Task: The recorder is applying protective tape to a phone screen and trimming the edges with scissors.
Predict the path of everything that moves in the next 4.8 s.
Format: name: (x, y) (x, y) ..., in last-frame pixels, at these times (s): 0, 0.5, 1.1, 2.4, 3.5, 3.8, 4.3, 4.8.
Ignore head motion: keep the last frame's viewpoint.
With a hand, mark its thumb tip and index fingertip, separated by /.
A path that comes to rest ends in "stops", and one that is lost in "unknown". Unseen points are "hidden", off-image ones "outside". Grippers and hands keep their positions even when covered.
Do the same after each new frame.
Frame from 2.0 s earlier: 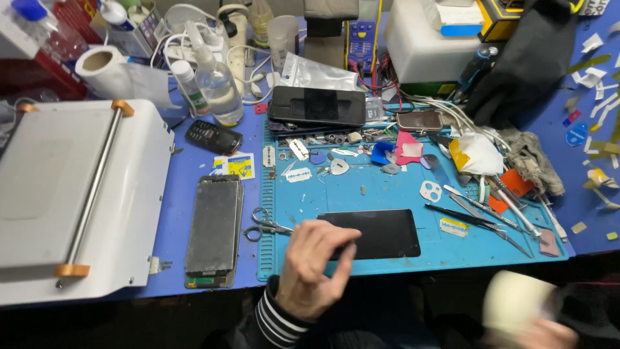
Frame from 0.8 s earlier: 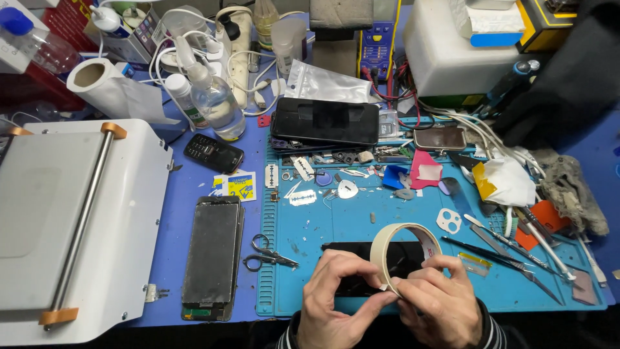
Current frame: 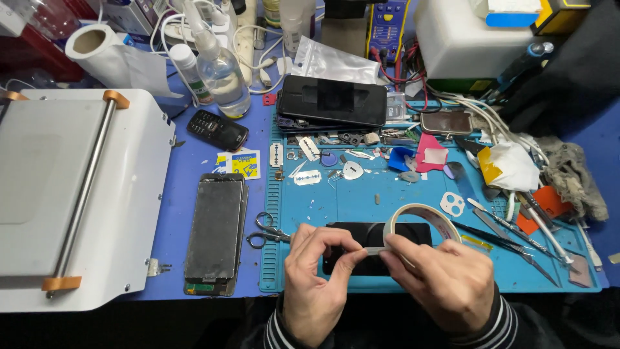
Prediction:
roll of cream masking tape: (421, 234) (449, 239) (451, 238) (479, 246) (485, 255) stops
left hand: (363, 247)/(357, 251) (326, 232)/(320, 237) (300, 234)/(293, 239) (308, 253)/(296, 236) (312, 261)/(298, 244) stops
right hand: (385, 261)/(388, 244) (417, 252)/(425, 238) (443, 267)/(420, 242) (467, 258)/(432, 246) (470, 276)/(430, 258) (477, 275)/(437, 257) (470, 275)/(431, 259) (471, 275)/(431, 258)

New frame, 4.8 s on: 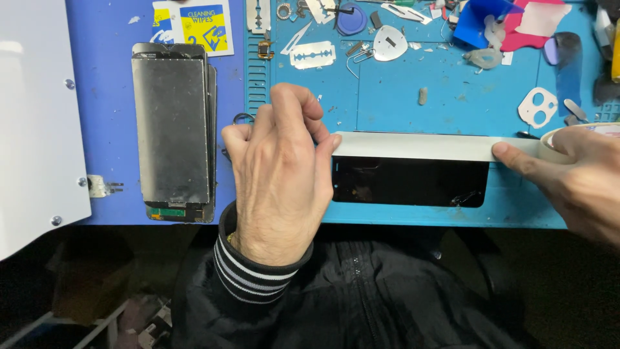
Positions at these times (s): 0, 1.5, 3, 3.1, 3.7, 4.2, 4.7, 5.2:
roll of cream masking tape: (578, 144) (590, 124) outside outside outside outside outside outside
left hand: (329, 142)/(310, 117) (361, 172)/(346, 118) (556, 248)/(596, 146) (566, 256)/(609, 147) (568, 139)/(571, 131) (565, 127)/(572, 123) (563, 134)/(550, 143) (563, 133)/(577, 140)
right hand: (542, 166)/(494, 137) (568, 157)/(503, 118) (579, 120)/(583, 142) (568, 122)/(578, 141) (589, 121)/(586, 141) (576, 130)/(573, 143) (597, 125)/(576, 153) (603, 252)/(578, 230)

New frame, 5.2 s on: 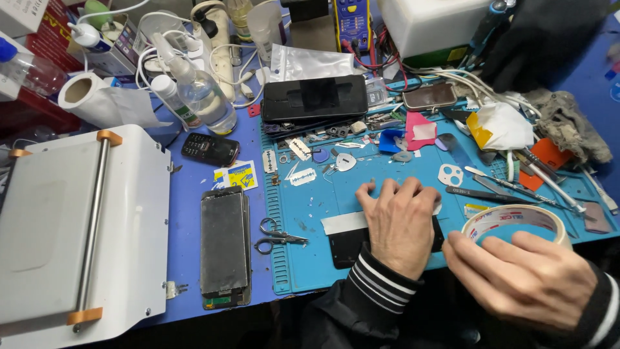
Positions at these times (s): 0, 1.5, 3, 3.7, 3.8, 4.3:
roll of cream masking tape: (513, 233) (407, 276) (433, 250) (460, 241) (469, 241) (486, 233)
left hand: (425, 202)/(435, 204) (363, 288)/(360, 282) (321, 279)/(318, 289) (314, 275)/(309, 287) stops
right hand: (469, 252)/(455, 246) (390, 317)/(383, 298) (433, 296)/(409, 269) (477, 279)/(430, 253) (485, 283)/(435, 255) (496, 268)/(451, 245)

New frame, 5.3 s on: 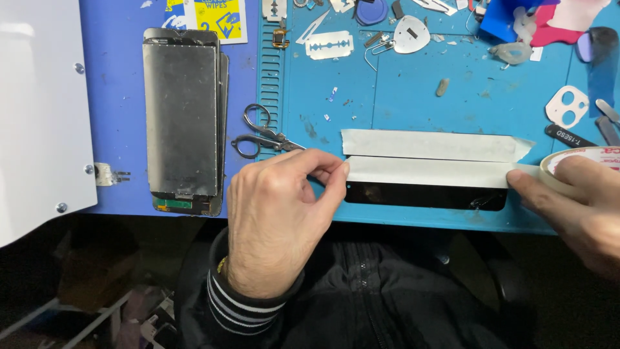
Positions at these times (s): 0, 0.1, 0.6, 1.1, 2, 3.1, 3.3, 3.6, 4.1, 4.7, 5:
roll of cream masking tape: (581, 169) (581, 169) (579, 171) (579, 170) (581, 168) outside outside outside outside outside outside
left hand: (337, 164)/(335, 179) (338, 164)/(335, 179) (339, 166)/(335, 181) (340, 166)/(335, 181) (340, 164)/(335, 180) (375, 139)/(356, 136) (480, 200)/(488, 152) (546, 256)/(584, 174) (438, 207)/(427, 137) (543, 250)/(573, 159) (555, 243)/(600, 163)
right hand: (562, 211)/(512, 166) (562, 213)/(512, 168) (558, 212)/(511, 166) (555, 213)/(510, 165) (553, 208)/(516, 154) (545, 160)/(548, 160) (532, 163)/(552, 163) (541, 169)/(555, 168) (558, 163)/(564, 159) (553, 162)/(558, 162) (562, 167)/(579, 166)

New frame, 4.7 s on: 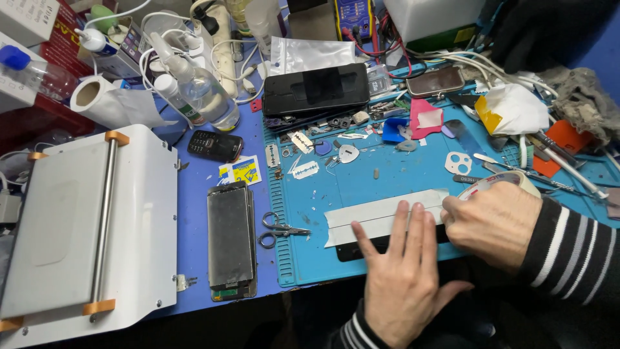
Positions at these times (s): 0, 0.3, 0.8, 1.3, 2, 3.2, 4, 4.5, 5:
roll of cream masking tape: (506, 186) (504, 184) (543, 199) (499, 189) (478, 191) hidden (496, 184) (533, 204) (541, 199)
left hand: (470, 283)/(425, 214) (478, 276)/(440, 211) (447, 247)/(447, 207) (443, 244)/(439, 204) (426, 241)/(421, 207) (414, 202)/(419, 204) (432, 204)/(433, 202) (442, 201)/(440, 173) (482, 276)/(427, 194)
right hand: (460, 226)/(465, 225) (459, 226)/(469, 221) (458, 206)/(470, 218) (456, 218)/(480, 211) (443, 229)/(463, 205) (439, 200)/(469, 207) (471, 197)/(457, 203) (494, 230)/(490, 213) (505, 223)/(500, 212)

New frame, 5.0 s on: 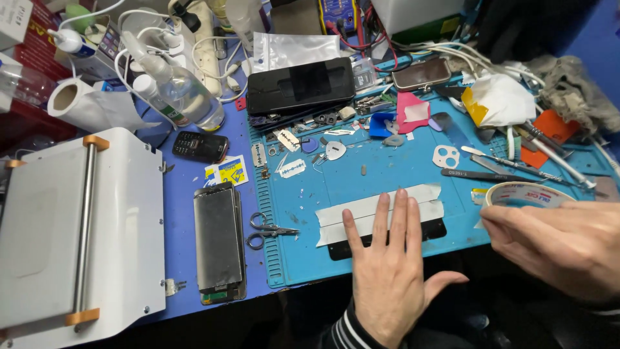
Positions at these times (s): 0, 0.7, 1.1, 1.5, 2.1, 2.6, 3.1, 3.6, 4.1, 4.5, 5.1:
roll of cream masking tape: (526, 201) (531, 207) (444, 219) (401, 221) (397, 231) (414, 230) (426, 260) (455, 240) (473, 241) (458, 238) (456, 240)
left hand: (469, 280)/(412, 198) (484, 272)/(441, 199) (407, 248)/(395, 221) (372, 239)/(369, 236) (352, 229)/(349, 237) (320, 241)/(317, 254) (303, 277)/(297, 295) (302, 274)/(295, 289) stops
right hand: (490, 226)/(485, 215) (492, 232)/(488, 217) (433, 245)/(419, 227) (389, 246)/(365, 227) (386, 259)/(375, 226) (407, 269)/(391, 236) (440, 309)/(387, 273) (470, 288)/(423, 259) (486, 282)/(438, 248) (473, 273)/(424, 249) (456, 270)/(414, 248)

